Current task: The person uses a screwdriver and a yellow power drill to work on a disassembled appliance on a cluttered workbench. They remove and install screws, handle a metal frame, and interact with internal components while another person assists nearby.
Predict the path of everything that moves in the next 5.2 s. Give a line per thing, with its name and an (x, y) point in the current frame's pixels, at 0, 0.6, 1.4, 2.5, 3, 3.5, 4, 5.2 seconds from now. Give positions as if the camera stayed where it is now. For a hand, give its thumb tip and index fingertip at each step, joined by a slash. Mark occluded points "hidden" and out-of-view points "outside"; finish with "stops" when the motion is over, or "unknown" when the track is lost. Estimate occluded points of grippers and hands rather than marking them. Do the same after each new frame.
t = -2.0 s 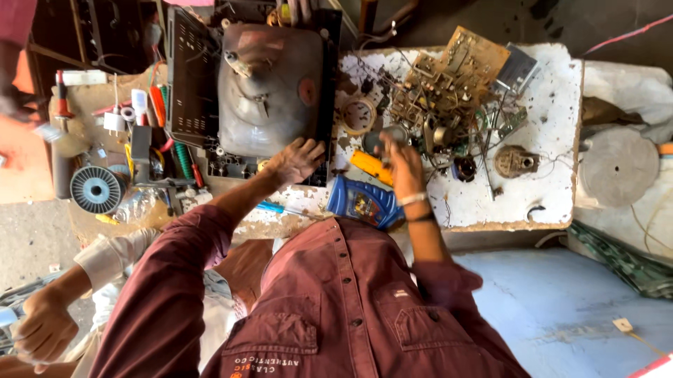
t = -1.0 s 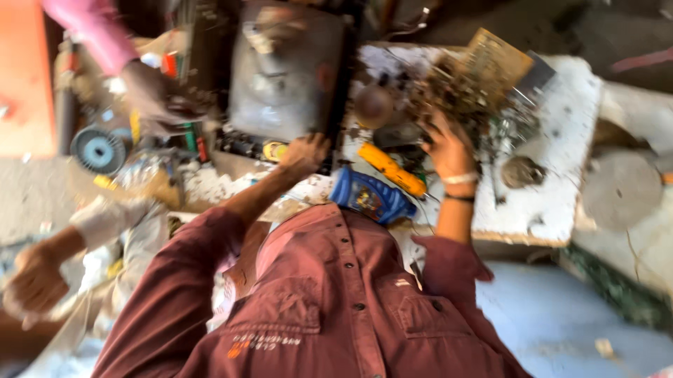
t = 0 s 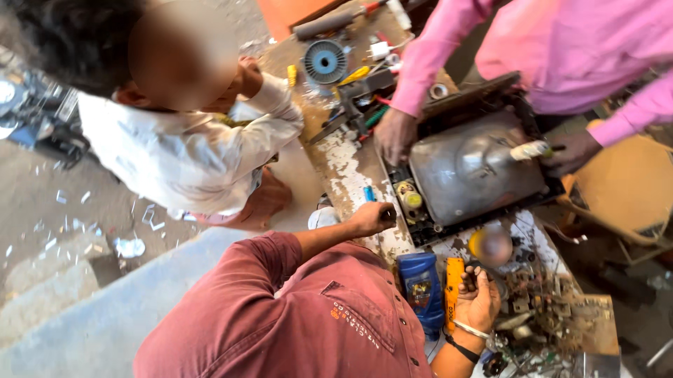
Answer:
blue-handled screwdriver: (370, 196) (370, 196) (389, 198) (388, 187) (389, 189) (388, 194) (389, 198) (398, 194)
left hand: (395, 225)/(394, 216) (366, 188)/(367, 183) (369, 151)/(367, 149) (372, 150)/(369, 146) (372, 149)/(370, 145) (371, 152)/(369, 148) (373, 153)/(371, 149) (384, 134)/(385, 133)
right hand: (484, 274)/(479, 271) (457, 260)/(459, 258) (385, 194)/(387, 194) (380, 184)/(382, 185) (379, 184)/(380, 186) (377, 186)/(378, 188) (378, 190)/(380, 191) (481, 241)/(484, 237)

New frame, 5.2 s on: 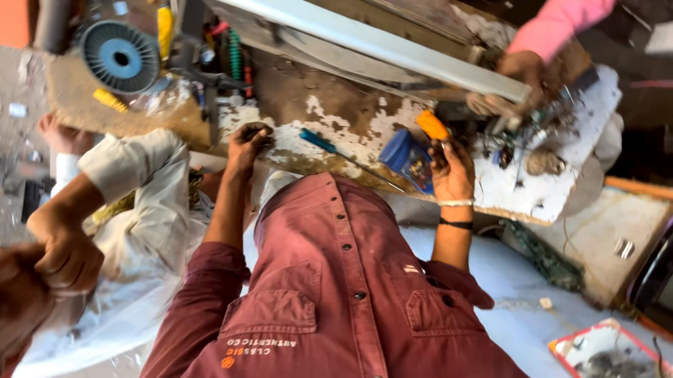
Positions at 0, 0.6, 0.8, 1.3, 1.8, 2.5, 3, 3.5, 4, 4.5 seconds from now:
CRT television with silver front frame: (373, 44) (373, 44) (373, 44) (373, 44) (373, 44) (366, 40) (330, 46) (294, 50) (289, 43) (301, 41)
left hand: (266, 131)/(265, 127) (356, 133)/(357, 122) (372, 140)/(372, 131) (346, 131)/(348, 126) (326, 126)/(327, 120) outside (188, 66)/(196, 65) (173, 90)/(177, 89) (177, 90)/(181, 86) (182, 83)/(187, 82)
right hand: (449, 147)/(448, 139) (471, 153)/(474, 136) (477, 159)/(484, 140) (497, 169)/(501, 148) (541, 150)/(545, 134) (513, 97)/(524, 91) (345, 31)/(350, 18) (216, 69)/(213, 58) (222, 68)/(219, 57) (214, 132)/(217, 48)

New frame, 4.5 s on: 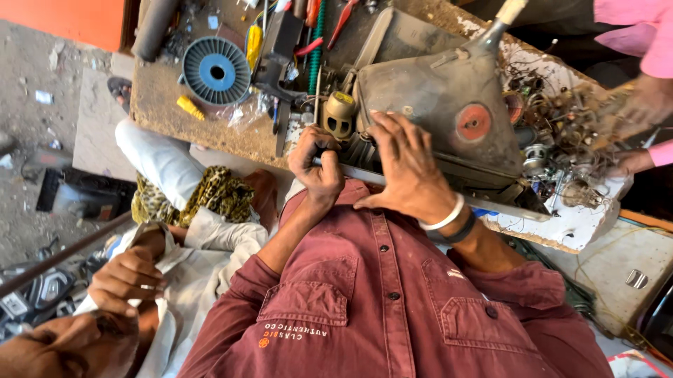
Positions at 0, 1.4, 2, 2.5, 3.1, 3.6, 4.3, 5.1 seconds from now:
blue-handled screwdriver: hidden (375, 187) (467, 217) (466, 183) (565, 128) (532, 160) (379, 149) (389, 143)
CRT television with silver front frame: (431, 118) (495, 148) (485, 142) (473, 122) (472, 101) stops
left hand: (326, 147)/(331, 148) (377, 157)/(398, 95) (411, 117)/(380, 106) (399, 73)/(385, 67) (391, 56)/(389, 52) (302, 2)/(306, 10) (293, 128)/(300, 119) (321, 155)/(322, 150)
right hand: (351, 192)/(371, 126) (376, 195)/(384, 183) (472, 239)/(465, 222) (494, 215)/(462, 198) (588, 156)/(567, 132) (539, 179)/(520, 164) (383, 157)/(385, 152) (389, 155)/(394, 152)

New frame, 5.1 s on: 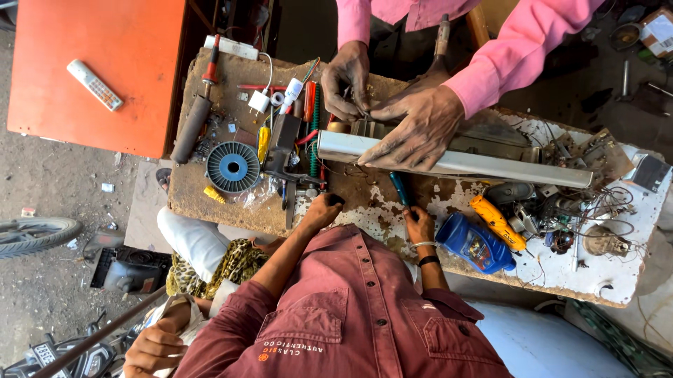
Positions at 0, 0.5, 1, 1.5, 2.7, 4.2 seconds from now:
blue-handled screwdriver: (405, 200) (409, 200) (440, 212) (441, 220) (402, 216) (445, 209)
CRT television with silver front frame: (452, 145) (452, 145) (452, 145) (452, 145) (445, 152) (413, 139)
left hand: (341, 205)/(343, 201) (343, 204)/(344, 200) (339, 201)/(338, 196) (316, 171)/(314, 167) (351, 132)/(353, 115) (386, 131)/(368, 102)
right hand: (404, 208)/(409, 207) (403, 206)/(409, 205) (439, 217)/(429, 220) (445, 221)/(446, 214) (390, 217)/(392, 220) (403, 204)/(400, 208)

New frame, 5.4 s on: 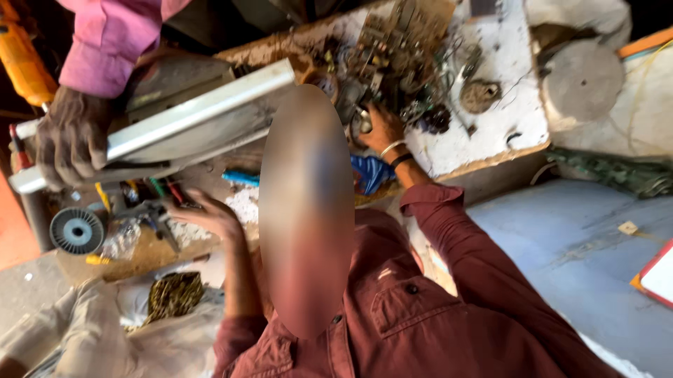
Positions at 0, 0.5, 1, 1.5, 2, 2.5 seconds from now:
small black component: (362, 120) (327, 191) (317, 176) (321, 176) (326, 168) (347, 160)
thin wire with white connector: hidden hidden (348, 71) (356, 108) (363, 144) (412, 114)
left hand: (193, 190)/(167, 199) (319, 181)/(327, 165) (339, 184)/(331, 164) (340, 182)/(320, 153) (350, 174)/(315, 132) (354, 163)/(353, 162)
right hand: (359, 135)/(369, 102) (321, 208)/(317, 162) (319, 85)/(323, 59) (344, 82)/(346, 89) (323, 163)/(321, 152) (417, 105)/(408, 107)

